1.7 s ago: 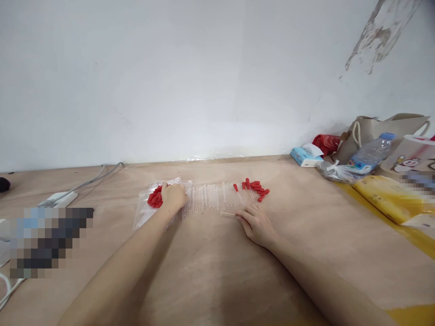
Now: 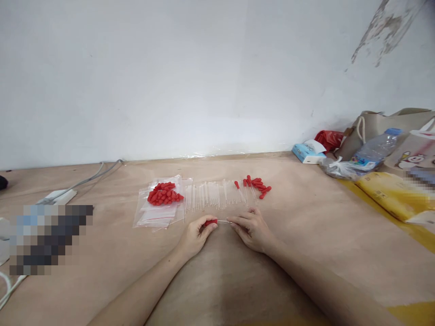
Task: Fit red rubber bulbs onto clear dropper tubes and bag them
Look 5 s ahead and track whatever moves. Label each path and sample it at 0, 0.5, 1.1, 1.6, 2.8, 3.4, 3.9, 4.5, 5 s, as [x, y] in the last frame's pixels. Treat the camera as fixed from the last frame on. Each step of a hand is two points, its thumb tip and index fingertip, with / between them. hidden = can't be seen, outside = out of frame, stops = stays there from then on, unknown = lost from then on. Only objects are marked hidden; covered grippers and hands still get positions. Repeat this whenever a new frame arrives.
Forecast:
clear dropper tube: [227, 222] [229, 228] [228, 231] [247, 192] hidden hidden hidden hidden hidden
red rubber bulb: [211, 222] [214, 230] [215, 233] [240, 181] hidden hidden hidden hidden hidden
left hand: [214, 224]/[217, 222] [219, 231]/[222, 231] [221, 233]/[223, 234] [216, 227]/[217, 221] [216, 228]/[219, 224] [216, 228]/[220, 225] [218, 229]/[221, 225] [182, 199]/[185, 201] [193, 205]/[199, 199]
right hand: [234, 224]/[227, 221] [236, 227]/[231, 229] [233, 229]/[231, 234] [251, 195]/[247, 196] [253, 184]/[257, 192] [251, 191]/[249, 191] [247, 194]/[248, 197] [245, 213]/[239, 206] [246, 213]/[242, 212]

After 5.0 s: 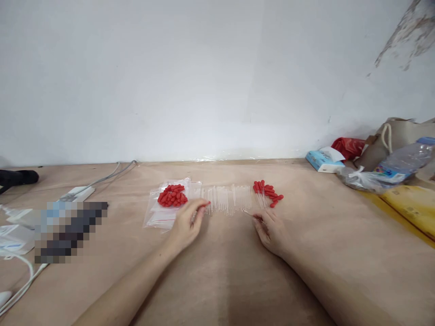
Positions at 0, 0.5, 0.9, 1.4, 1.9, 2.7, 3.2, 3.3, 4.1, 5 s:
clear dropper tube: [251, 215] [236, 226] [233, 231] [234, 237] [236, 237] [234, 239] [235, 238] [234, 238] hidden hidden
red rubber bulb: [203, 206] [217, 227] [217, 229] [220, 238] [222, 237] [220, 240] [222, 237] [221, 237] hidden hidden
left hand: [202, 209]/[209, 203] [220, 230]/[219, 221] [220, 231]/[224, 231] [225, 240]/[227, 242] [225, 238]/[226, 239] [226, 242]/[227, 243] [224, 237]/[226, 241] [224, 237]/[227, 241] [221, 238]/[226, 232] [225, 220]/[228, 219]
right hand: [256, 220]/[252, 219] [245, 231]/[242, 230] [242, 234]/[237, 235] [243, 236]/[239, 239] [243, 234]/[242, 237] [241, 238]/[239, 242] [244, 238]/[244, 242] [244, 239]/[243, 243] [270, 191]/[270, 190] [272, 190]/[270, 188]

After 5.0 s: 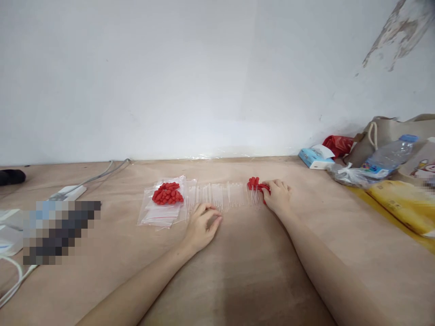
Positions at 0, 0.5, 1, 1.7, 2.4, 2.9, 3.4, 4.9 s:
clear dropper tube: hidden hidden [240, 183] [222, 222] [224, 229] [223, 230] [224, 228] [245, 199]
red rubber bulb: hidden [271, 193] [272, 192] [237, 221] [237, 228] [235, 231] [234, 227] [242, 186]
left hand: [218, 217]/[221, 216] [249, 190]/[244, 190] [240, 184]/[236, 190] [212, 226]/[219, 222] [212, 232]/[225, 224] [212, 233]/[226, 228] [216, 233]/[226, 224] [215, 231]/[221, 225]
right hand: [265, 188]/[263, 185] [267, 188]/[265, 184] [269, 186]/[267, 183] [239, 223]/[231, 219] [237, 228]/[231, 228] [235, 233]/[228, 232] [235, 230]/[225, 224] [256, 185]/[256, 187]

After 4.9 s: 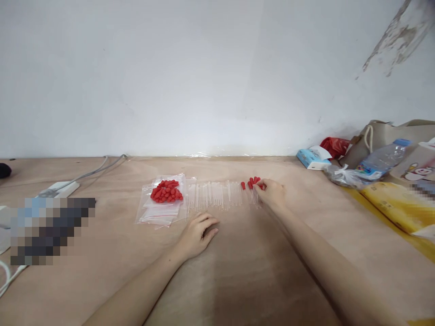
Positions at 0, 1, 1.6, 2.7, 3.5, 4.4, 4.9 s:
clear dropper tube: hidden [228, 199] [205, 207] [216, 217] [220, 226] [221, 229] [241, 200]
red rubber bulb: hidden hidden hidden [230, 215] [233, 226] [232, 229] [253, 186]
left hand: [216, 229]/[222, 224] [213, 215]/[218, 210] [204, 213]/[208, 209] [212, 221]/[218, 216] [214, 230]/[224, 223] [216, 232]/[227, 225] [217, 229]/[222, 213]
right hand: [256, 184]/[256, 186] [232, 204]/[232, 209] [271, 187]/[272, 187] [232, 217]/[224, 214] [233, 228]/[227, 228] [230, 231]/[225, 230] [252, 182]/[249, 180]

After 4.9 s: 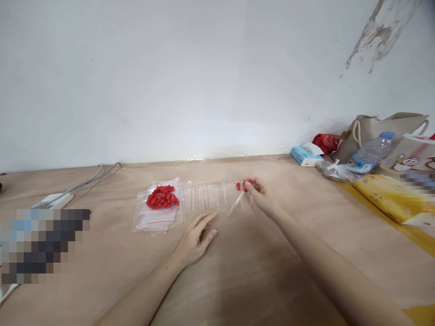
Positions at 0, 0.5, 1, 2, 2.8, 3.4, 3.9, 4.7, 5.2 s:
red rubber bulb: hidden hidden hidden hidden [250, 196] [244, 210] [242, 213] [233, 223] [234, 226]
clear dropper tube: hidden hidden hidden hidden hidden hidden [194, 208] [218, 225] [220, 226]
left hand: [214, 232]/[218, 216] [216, 236]/[222, 232] [216, 236]/[222, 231] [216, 236]/[222, 231] [164, 198]/[163, 197] [184, 209]/[176, 212] [191, 214]/[188, 217] [214, 227]/[213, 230] [216, 229]/[219, 230]
right hand: [246, 183]/[243, 182] [240, 182]/[241, 180] [263, 189]/[265, 187] [262, 190]/[265, 189] [253, 197]/[252, 194] [245, 212]/[243, 211] [243, 215]/[238, 213] [235, 225]/[227, 222] [233, 230]/[226, 228]

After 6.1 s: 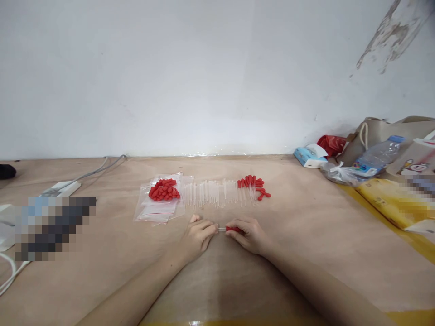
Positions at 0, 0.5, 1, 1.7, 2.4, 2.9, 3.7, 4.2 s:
red rubber bulb: [232, 229] [229, 229] [249, 191] hidden hidden hidden hidden hidden
clear dropper tube: [220, 229] [218, 229] [232, 204] hidden hidden hidden hidden hidden
red rubber bulb: hidden hidden hidden hidden [262, 190] [267, 189] [226, 216] [226, 219]
left hand: [215, 230]/[219, 232] [216, 229]/[219, 232] [217, 227]/[221, 213] [216, 226]/[219, 224] [226, 184]/[219, 183] [225, 183]/[221, 184] [205, 221]/[212, 217] [203, 223]/[214, 217]
right hand: [229, 233]/[225, 231] [225, 233]/[221, 231] [248, 189]/[247, 186] [251, 173]/[253, 174] [262, 193]/[264, 193] [265, 188]/[266, 189] [225, 220]/[219, 217] [226, 221]/[221, 220]

